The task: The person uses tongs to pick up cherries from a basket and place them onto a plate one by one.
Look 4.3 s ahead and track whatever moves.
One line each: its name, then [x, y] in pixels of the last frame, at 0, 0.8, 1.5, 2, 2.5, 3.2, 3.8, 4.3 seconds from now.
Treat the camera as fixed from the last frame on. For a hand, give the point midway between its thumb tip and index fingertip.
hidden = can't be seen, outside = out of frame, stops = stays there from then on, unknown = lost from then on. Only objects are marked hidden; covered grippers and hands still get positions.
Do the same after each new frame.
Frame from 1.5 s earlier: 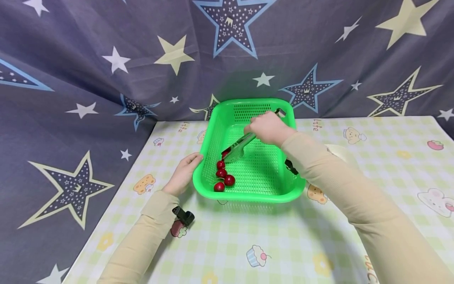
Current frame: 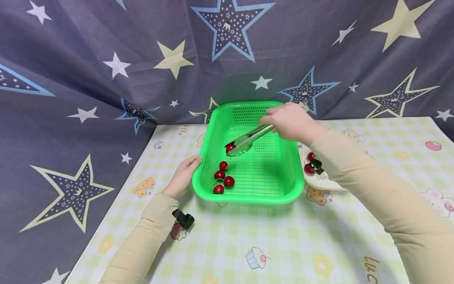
metal tongs: [262, 130] [284, 128] [306, 143] [322, 148] [344, 146] [371, 156] [373, 166] [372, 167]
red cherry: [231, 148] [243, 140] [263, 146] [276, 148] [295, 141] [322, 146] [327, 158] [327, 159]
right hand: [260, 130] [284, 128] [306, 141] [322, 147] [343, 146] [373, 157] [376, 169] [374, 170]

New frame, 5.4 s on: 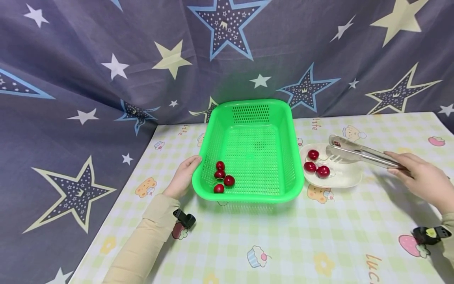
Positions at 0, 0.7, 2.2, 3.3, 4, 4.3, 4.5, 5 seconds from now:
metal tongs: [379, 159] [381, 158] [349, 140] [261, 139] [253, 149] [254, 150] stops
right hand: [378, 159] [380, 160] [347, 140] [263, 137] [253, 147] stops

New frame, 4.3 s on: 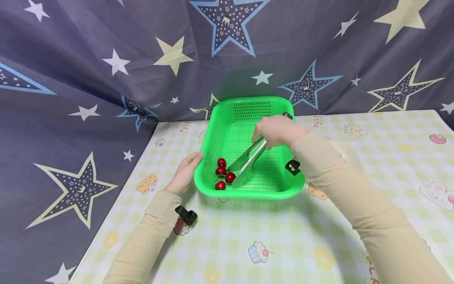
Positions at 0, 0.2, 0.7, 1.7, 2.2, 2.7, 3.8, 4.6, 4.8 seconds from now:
metal tongs: [255, 148] [256, 148] [256, 150] [257, 146] [258, 143] [268, 141] [298, 153] [344, 145] [359, 148]
red cherry: [231, 177] [230, 178] [230, 177] [230, 171] [228, 167] [232, 166] [259, 165] [295, 150] [308, 150]
right hand: [255, 146] [255, 147] [256, 147] [255, 144] [255, 141] [267, 139] [302, 150] [346, 144] [359, 145]

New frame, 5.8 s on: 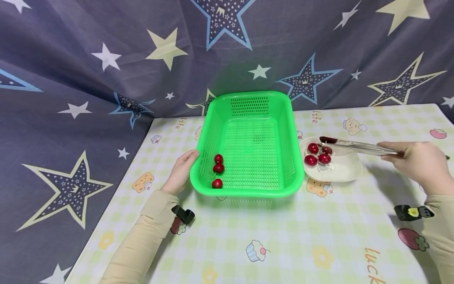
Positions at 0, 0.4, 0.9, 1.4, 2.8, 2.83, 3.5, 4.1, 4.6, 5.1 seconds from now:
metal tongs: [376, 150] [376, 153] [375, 153] [375, 149] [343, 128] [342, 128] [304, 124] [262, 127] [251, 133] [249, 140]
right hand: [375, 150] [372, 154] [372, 154] [371, 149] [343, 131] [341, 131] [301, 124] [258, 129] [248, 135] [246, 140]

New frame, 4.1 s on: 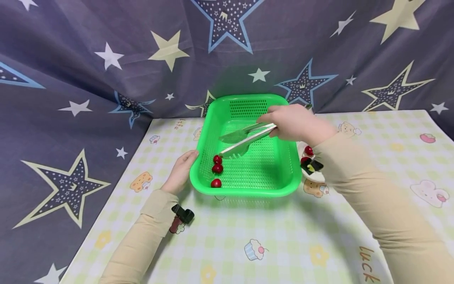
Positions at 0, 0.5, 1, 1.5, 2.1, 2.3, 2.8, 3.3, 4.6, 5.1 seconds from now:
metal tongs: [262, 129] [251, 134] [249, 141] [249, 142] [249, 144] [249, 144] [249, 144] [249, 143] [250, 131] [262, 131]
red cherry: [217, 159] [217, 159] [217, 159] [217, 159] [218, 159] [220, 158] [220, 159] [221, 157] [217, 146] [226, 146]
right hand: [258, 130] [248, 136] [246, 141] [245, 144] [246, 145] [246, 145] [245, 145] [245, 144] [246, 132] [259, 131]

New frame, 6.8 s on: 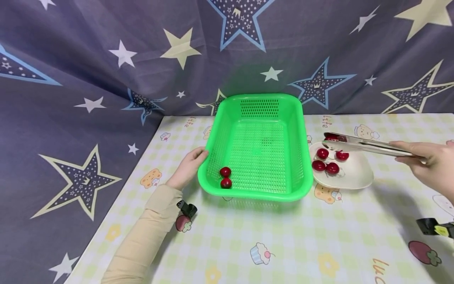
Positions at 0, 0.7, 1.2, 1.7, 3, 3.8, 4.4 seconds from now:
metal tongs: hidden [398, 164] [396, 164] [393, 163] [392, 158] [338, 132] [295, 133]
red cherry: hidden [349, 157] [341, 159] [332, 160] stops

